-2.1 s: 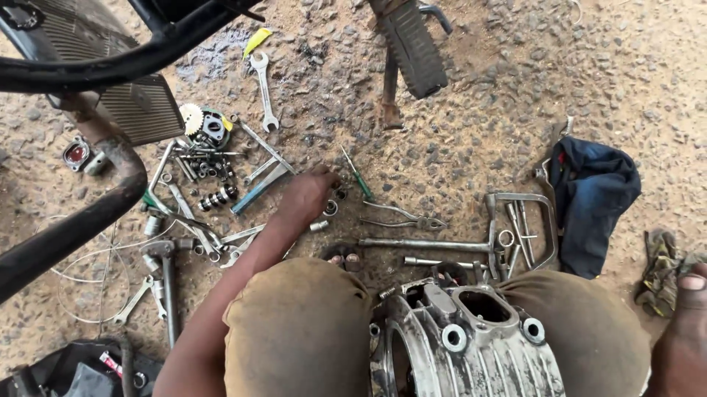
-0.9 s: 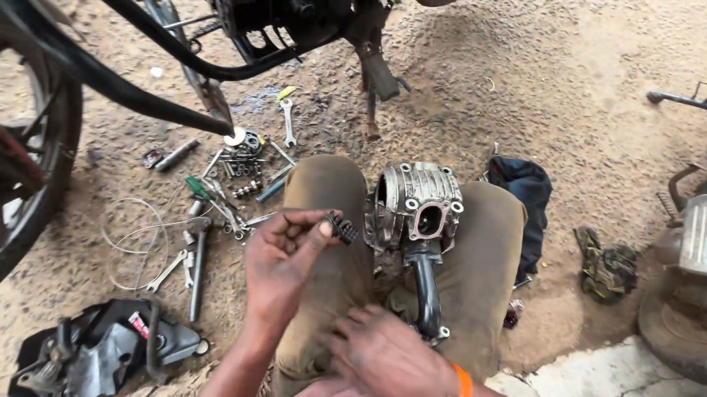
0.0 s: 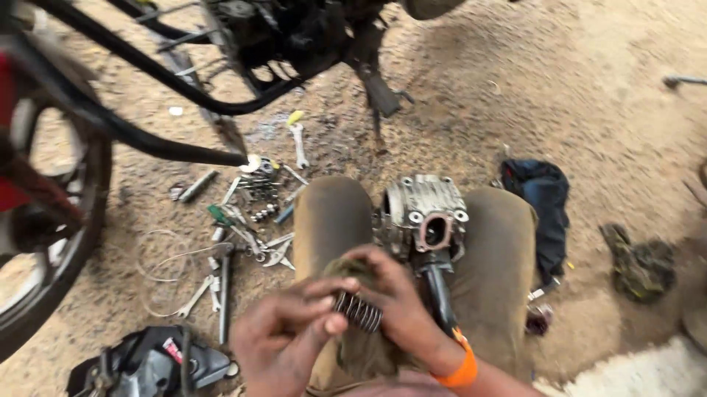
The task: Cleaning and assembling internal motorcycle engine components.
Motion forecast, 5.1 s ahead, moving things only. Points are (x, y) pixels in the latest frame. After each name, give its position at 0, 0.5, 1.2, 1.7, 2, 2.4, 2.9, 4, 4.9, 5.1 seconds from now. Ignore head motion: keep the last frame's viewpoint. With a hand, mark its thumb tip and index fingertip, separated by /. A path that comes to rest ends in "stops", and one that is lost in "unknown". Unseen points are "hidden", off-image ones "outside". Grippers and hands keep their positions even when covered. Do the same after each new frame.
dark coil valve spring: (359, 311) (321, 265) (368, 298) (366, 281) (394, 279) (394, 302) (414, 299) (401, 292) (367, 308) (368, 306)
small round spring retainer: hidden hidden hidden hidden hidden hidden (428, 301) (414, 283) (410, 294) (414, 294)
olive green rag: (353, 276) (351, 305) (353, 354) (318, 339) (298, 331) stops
left hand: (339, 317)/(323, 309) (311, 267)/(300, 260) (355, 311)/(345, 298) (370, 299)/(356, 275) (384, 314)/(389, 283) (396, 326)/(387, 281) (403, 313)/(403, 279) (387, 285)/(403, 292) (385, 311)/(365, 306) (380, 300)/(369, 294)
right hand: (350, 286)/(349, 260) (385, 274)/(358, 263) (340, 284)/(332, 275) (395, 305)/(401, 288) (402, 312)/(400, 287) (404, 328)/(404, 295) (418, 313)/(438, 286) (414, 294)/(424, 285) (410, 304)/(425, 290) (412, 304)/(427, 290)

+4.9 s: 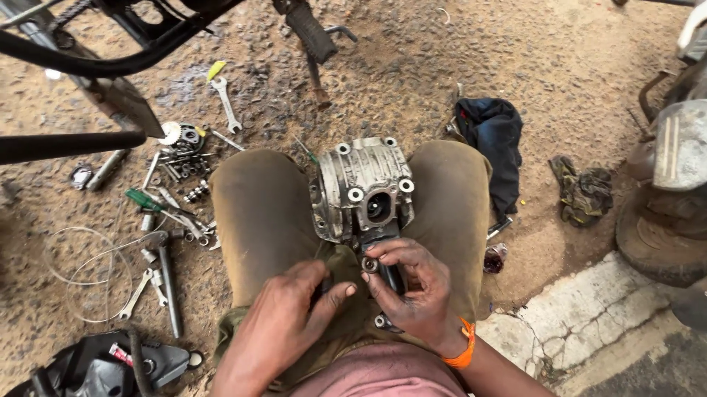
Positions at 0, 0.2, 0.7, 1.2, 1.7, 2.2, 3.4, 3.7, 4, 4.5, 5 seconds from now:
dark coil valve spring: (324, 288) (325, 284) (328, 275) (330, 270) hidden hidden hidden hidden hidden hidden (297, 297)
small round spring retainer: (370, 265) (374, 264) (365, 260) (359, 260) (356, 258) (357, 257) (385, 241) (379, 247) (374, 250) (364, 256) (355, 262)
olive green rag: (234, 331) (234, 331) (234, 331) (234, 331) (234, 331) (234, 331) (234, 331) (335, 281) (303, 257) stops
left hand: (344, 288)/(321, 285) (337, 277)/(325, 271) (361, 272)/(361, 263) (357, 268)/(363, 264) (346, 256)/(358, 262) (348, 262)/(355, 268) (363, 291)/(341, 282) (335, 304)/(330, 286) (342, 281)/(337, 268) (346, 270)/(332, 276) (322, 273)/(307, 265)
right hand: (372, 275)/(385, 259) (374, 274)/(388, 259) (364, 269)/(381, 261) (363, 274)/(374, 272) (359, 268)/(369, 257) (359, 268)/(358, 257) (397, 250)/(389, 238) (392, 252)/(385, 242) (356, 274)/(356, 262) (359, 273)/(353, 267) (367, 266)/(365, 263)

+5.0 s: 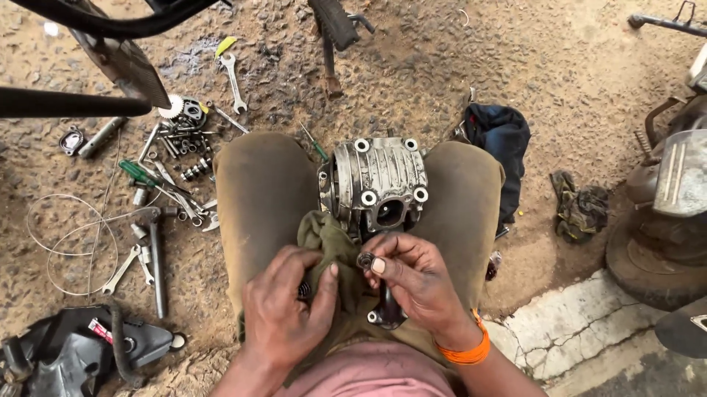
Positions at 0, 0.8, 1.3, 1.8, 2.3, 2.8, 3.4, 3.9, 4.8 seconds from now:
dark coil valve spring: (305, 290) (295, 290) (289, 290) (273, 269) (348, 257) (364, 252) (370, 251) (396, 222) (385, 210)
small round spring retainer: (366, 260) (366, 264) (367, 257) (379, 244) (387, 253) (395, 257) (387, 252) (404, 226) (386, 210)
olive green rag: (331, 256) (330, 252) (317, 312) (329, 322) stops
left hand: (332, 268)/(318, 259) (355, 277)/(354, 265) (327, 300)/(320, 302) (293, 293)/(287, 238) (366, 280)/(353, 247) (351, 256)/(361, 254) (357, 259)/(366, 240) (366, 262)/(381, 253) (381, 271)/(382, 261)
right hand: (378, 265)/(375, 263) (371, 269)/(375, 265) (369, 267)/(371, 259) (390, 253)/(389, 245) (394, 261)/(397, 256) (400, 266)/(406, 263) (389, 266)/(398, 257) (394, 237)/(412, 227) (394, 222)/(401, 213)

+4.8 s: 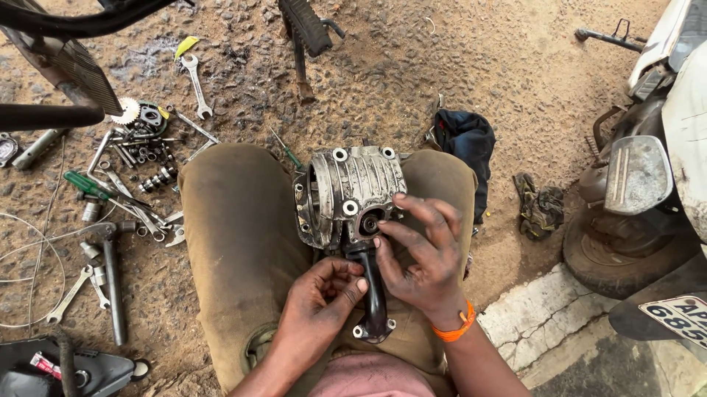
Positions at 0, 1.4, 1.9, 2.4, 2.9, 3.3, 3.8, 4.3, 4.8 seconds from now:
dark coil valve spring: (370, 224) hidden hidden hidden (362, 173) stops
metal cylinder head with black intake pipe: (351, 198) (363, 189) (348, 189) (352, 192) (351, 182) (351, 182) (294, 184) (329, 184) (329, 184)
C-shaped valve spring compressor with T-handle: hidden (471, 221) (471, 221) (471, 221) (471, 221) (471, 221) (421, 230) (508, 199) (666, 379)
right hand: (379, 236)/(386, 227) (379, 211)/(382, 189) (382, 201)/(388, 178) (375, 201)/(383, 175) (404, 194)/(401, 169) (508, 220)/(510, 214) (419, 271)/(428, 263) (507, 214)/(515, 215) (657, 283)/(672, 285)

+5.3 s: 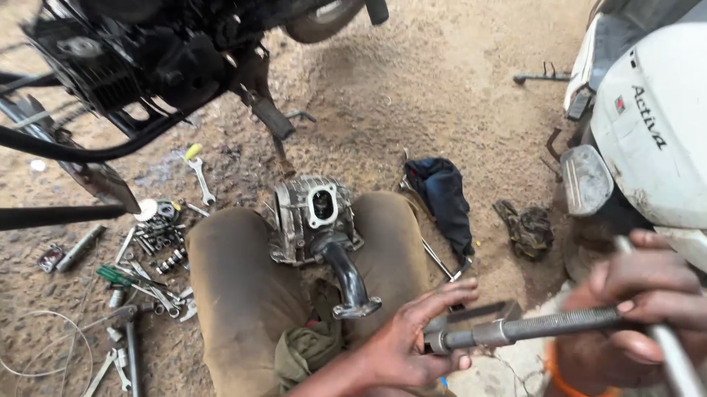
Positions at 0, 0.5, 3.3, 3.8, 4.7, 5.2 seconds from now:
dark coil valve spring: (323, 204) (323, 204) hidden hidden (339, 217) (333, 223)
metal cylinder head with black intake pipe: (313, 219) (313, 219) hidden (319, 217) (329, 240) (320, 236)
C-shaped valve spring compressor with T-handle: (503, 328) (485, 321) (545, 316) (547, 319) (564, 332) (542, 326)
left hand: (464, 362)/(474, 302) (421, 364)/(438, 269) unknown
right hand: (703, 334)/(663, 301) (656, 305)/(591, 262) outside outside/(701, 323) outside/(689, 335) outside/(685, 342)

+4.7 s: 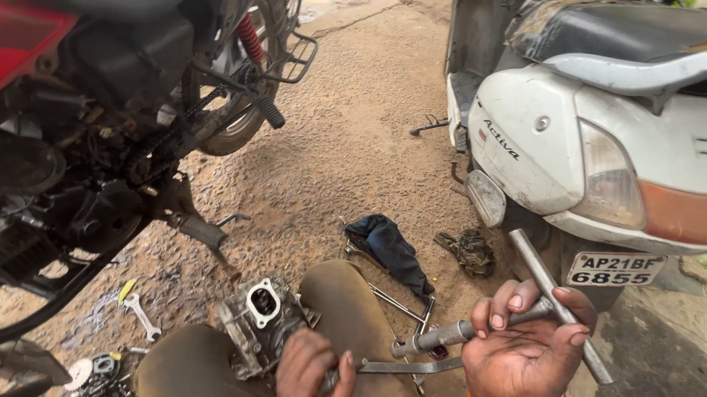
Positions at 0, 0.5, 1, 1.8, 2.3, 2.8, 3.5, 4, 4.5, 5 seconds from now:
metal cylinder head with black intake pipe: (263, 325) (255, 323) (246, 319) stops
C-shaped valve spring compressor with T-handle: (447, 344) (455, 338) (429, 328) (389, 313) (358, 324) (355, 333) (353, 331) (349, 331) (341, 333) (358, 343)
left hand: (345, 350)/(333, 356) (343, 374)/(330, 381) outside/(398, 385) (415, 339)/(432, 357) (364, 341)/(386, 364) (362, 345)/(384, 369) (365, 348)/(387, 369) (361, 349)/(383, 370) (356, 352)/(377, 376) (361, 366)/(384, 389)
right hand: (589, 342)/(556, 307) (600, 352)/(566, 312) unknown

